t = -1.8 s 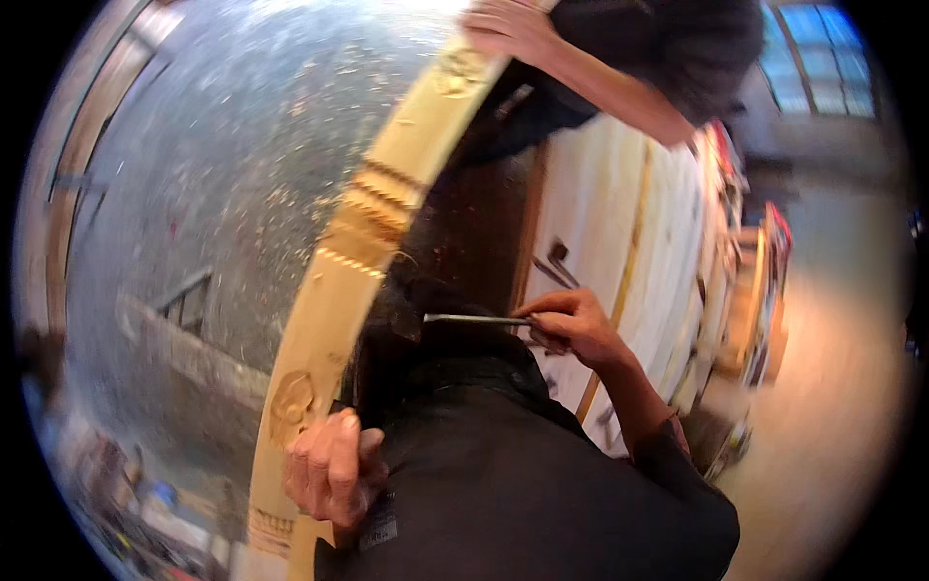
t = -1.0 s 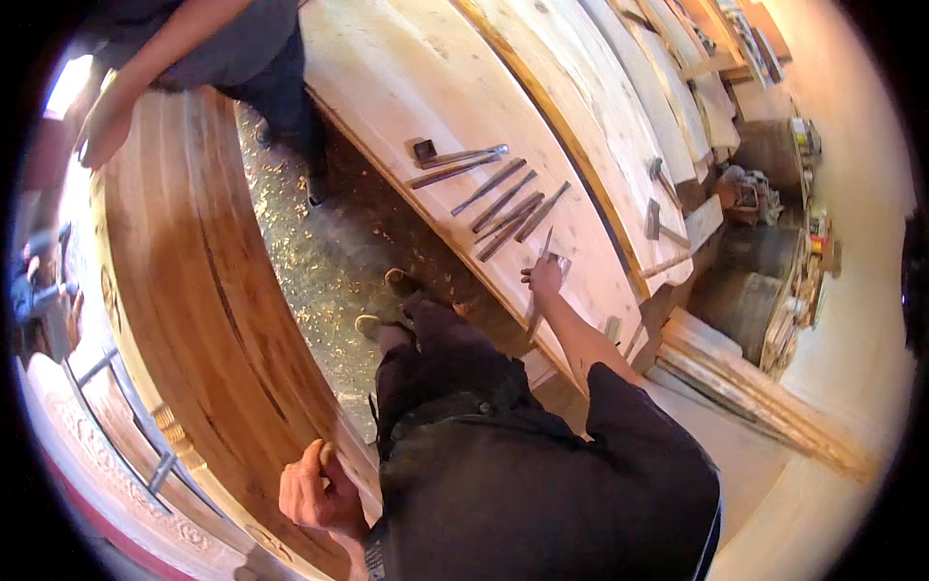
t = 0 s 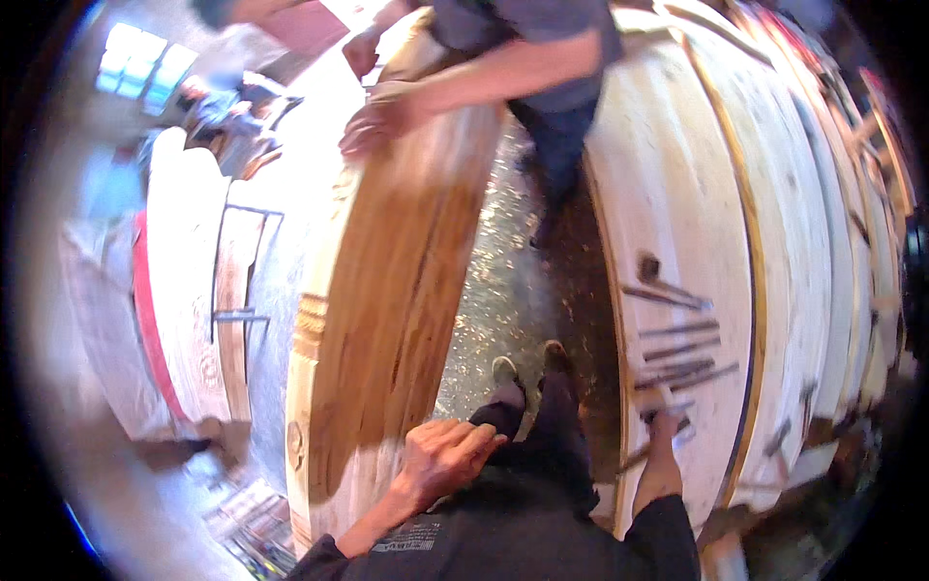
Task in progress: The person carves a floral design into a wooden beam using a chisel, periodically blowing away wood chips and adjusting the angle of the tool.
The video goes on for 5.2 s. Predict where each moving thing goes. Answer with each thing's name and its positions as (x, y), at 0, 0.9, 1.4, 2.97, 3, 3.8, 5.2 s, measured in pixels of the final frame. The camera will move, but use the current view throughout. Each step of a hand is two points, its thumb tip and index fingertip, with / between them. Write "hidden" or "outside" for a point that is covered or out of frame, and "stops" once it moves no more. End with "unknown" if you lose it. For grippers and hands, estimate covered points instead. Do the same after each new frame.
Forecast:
wide flared chisel with dark wooden handle: (662, 298) (662, 298) (662, 298) (669, 290) (669, 289) (577, 314) (258, 438)
left hand: (498, 439)/(483, 439) (299, 350)/(270, 327) (299, 350)/(265, 332) (308, 353)/(276, 332) (308, 353)/(276, 332) (371, 396)/(338, 379) (314, 439)/(294, 423)
right hand: (651, 412)/(659, 407) (648, 405)/(647, 408) (647, 298)/(634, 308) (654, 295)/(652, 297) (654, 294)/(653, 297) (596, 313)/(586, 309) (279, 410)/(306, 401)

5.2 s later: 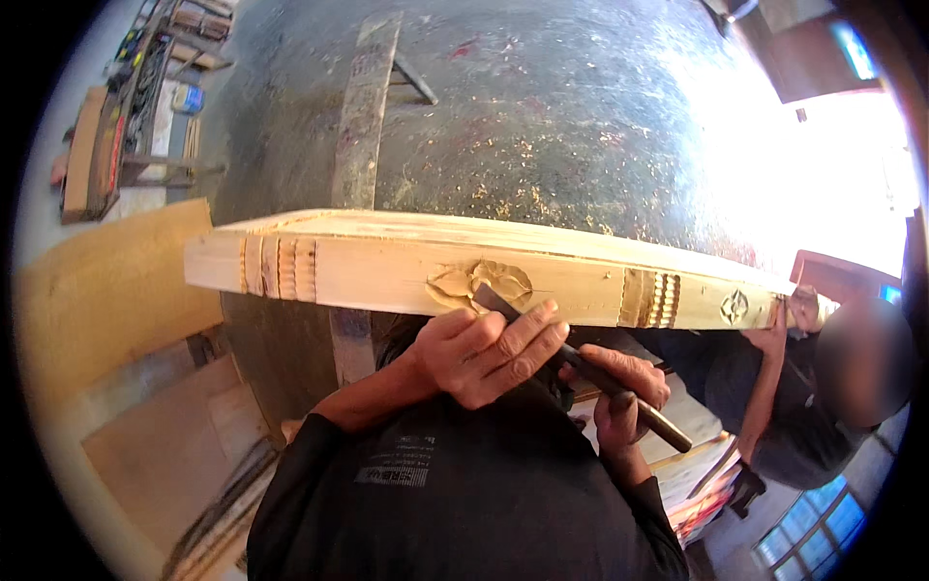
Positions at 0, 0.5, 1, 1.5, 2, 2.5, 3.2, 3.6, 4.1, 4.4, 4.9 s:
wide flared chisel with dark wooden handle: (581, 365) (584, 339) (582, 334) (582, 334) (585, 333) (581, 331) (577, 327) (588, 313) (590, 301) stops
left hand: (527, 343)/(554, 323) (531, 330)/(547, 302) (533, 327)/(548, 299) (533, 326)/(548, 298) (534, 324)/(545, 298) (532, 325)/(545, 295) (540, 321)/(551, 292) (560, 315)/(564, 284) (558, 307)/(561, 273) (556, 304)/(559, 270) (563, 304)/(560, 268)
right hand: (620, 393)/(587, 345) (608, 353)/(584, 323) (605, 342)/(582, 320) (603, 340)/(582, 320) (606, 344)/(585, 319) (605, 338)/(582, 317) (604, 334)/(581, 311) (608, 315)/(583, 294) (612, 306)/(585, 284) (613, 302)/(589, 278) (610, 300)/(587, 275)

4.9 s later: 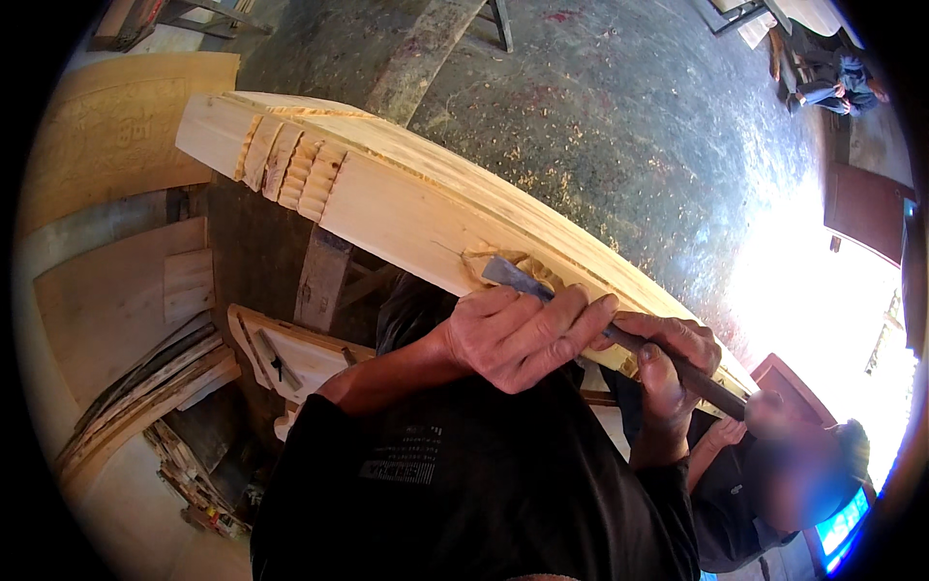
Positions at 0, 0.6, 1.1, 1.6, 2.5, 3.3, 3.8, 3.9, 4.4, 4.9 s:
wide flared chisel with dark wooden handle: (614, 334) (615, 328) (614, 325) (622, 325) (614, 325) (605, 323) (590, 353) (589, 363) (571, 379) (568, 381)
left hand: (583, 329)/(604, 298) (581, 321)/(602, 290) (575, 316)/(599, 286) (577, 316)/(602, 281) (586, 322)/(600, 283) (576, 321)/(598, 290) (567, 328)/(601, 311) (567, 332)/(599, 323) (546, 348)/(578, 339) (542, 346)/(573, 337)
right hand: (634, 352)/(621, 315) (640, 342)/(617, 309) (639, 344)/(616, 309) (646, 343)/(620, 304) (639, 345)/(614, 306) (632, 342)/(608, 307) (613, 383)/(600, 336) (610, 395)/(602, 354) (587, 409)/(582, 369) (584, 404)/(580, 368)

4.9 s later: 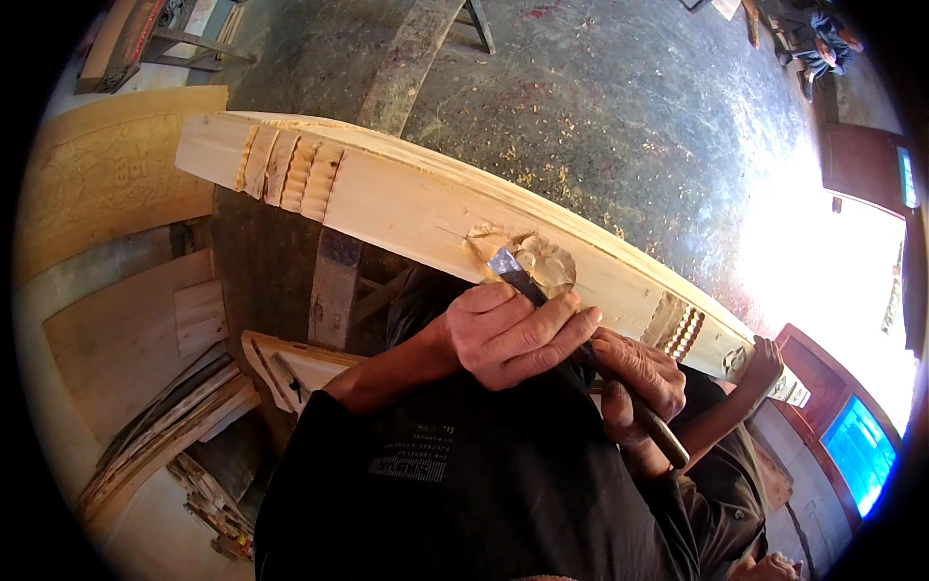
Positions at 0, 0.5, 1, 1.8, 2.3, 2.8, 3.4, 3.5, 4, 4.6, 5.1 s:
wide flared chisel with dark wooden handle: (588, 357) (584, 357) (577, 350) (580, 351) (580, 346) (583, 347) (579, 334) (575, 327) (713, 274) (695, 334) (529, 421)
left hand: (557, 326)/(587, 311) (557, 329)/(581, 313) (553, 322)/(575, 306) (553, 322)/(577, 307) (554, 320)/(578, 305) (549, 315)/(574, 301) (549, 303)/(579, 288) (548, 305)/(579, 288) (558, 351)/(581, 344) (472, 351)/(486, 343) (423, 330)/(435, 312)
right hand: (606, 380)/(598, 343) (600, 384)/(595, 345) (591, 378)/(587, 341) (595, 378)/(587, 338) (595, 374)/(588, 335) (600, 372)/(590, 332) (597, 364)/(588, 318) (592, 361)/(584, 310) (733, 307)/(719, 264) (725, 373)/(706, 336) (570, 453)/(545, 423)

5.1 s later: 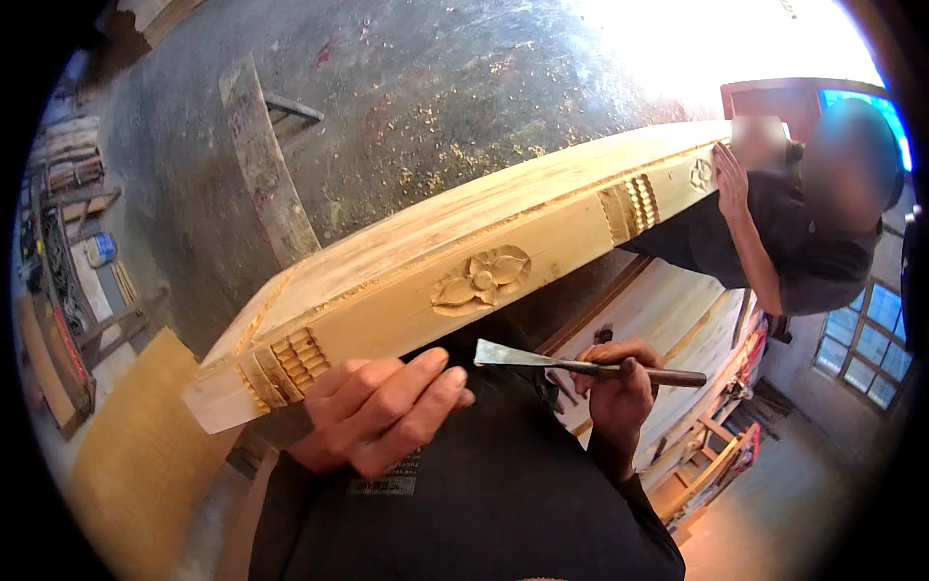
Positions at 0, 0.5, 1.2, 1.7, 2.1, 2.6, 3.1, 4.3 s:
wide flared chisel with dark wooden handle: (588, 367) (584, 397) (549, 381) (544, 387) (558, 394) (696, 324) (437, 396) (411, 388)
left hand: (457, 388)/(453, 374) (463, 364)/(477, 354) (503, 336)/(538, 294) (505, 335)/(536, 302) (518, 336)/(543, 302) (517, 381)/(491, 289) (459, 375)/(391, 303) (486, 413)/(397, 360)
right hand: (635, 363)/(601, 358) (621, 399)/(589, 385) (543, 400)/(556, 372) (525, 397)/(541, 369) (545, 388)/(562, 364) (665, 292)/(676, 264) (440, 421)/(409, 416) (429, 415)/(383, 402)

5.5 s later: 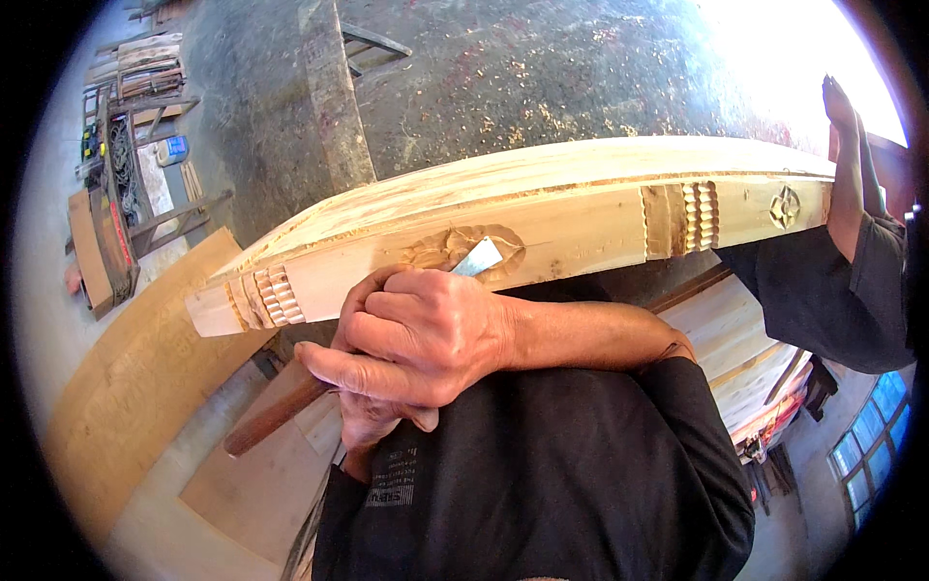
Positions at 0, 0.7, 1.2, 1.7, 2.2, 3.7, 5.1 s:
wide flared chisel with dark wooden handle: (366, 346) (349, 329) (341, 320) (339, 316) (346, 310) (353, 299) (507, 429)
left hand: (433, 380)/(370, 317) (409, 362)/(353, 305) (394, 355)/(346, 303) (389, 354)/(346, 307) (391, 343)/(353, 295) (397, 316)/(376, 268) (514, 371)/(513, 336)
right hand: (393, 381)/(315, 343) (366, 370)/(299, 320) (358, 359)/(296, 295) (350, 354)/(296, 286) (354, 349)/(306, 280) (353, 327)/(318, 273) (501, 412)/(490, 395)

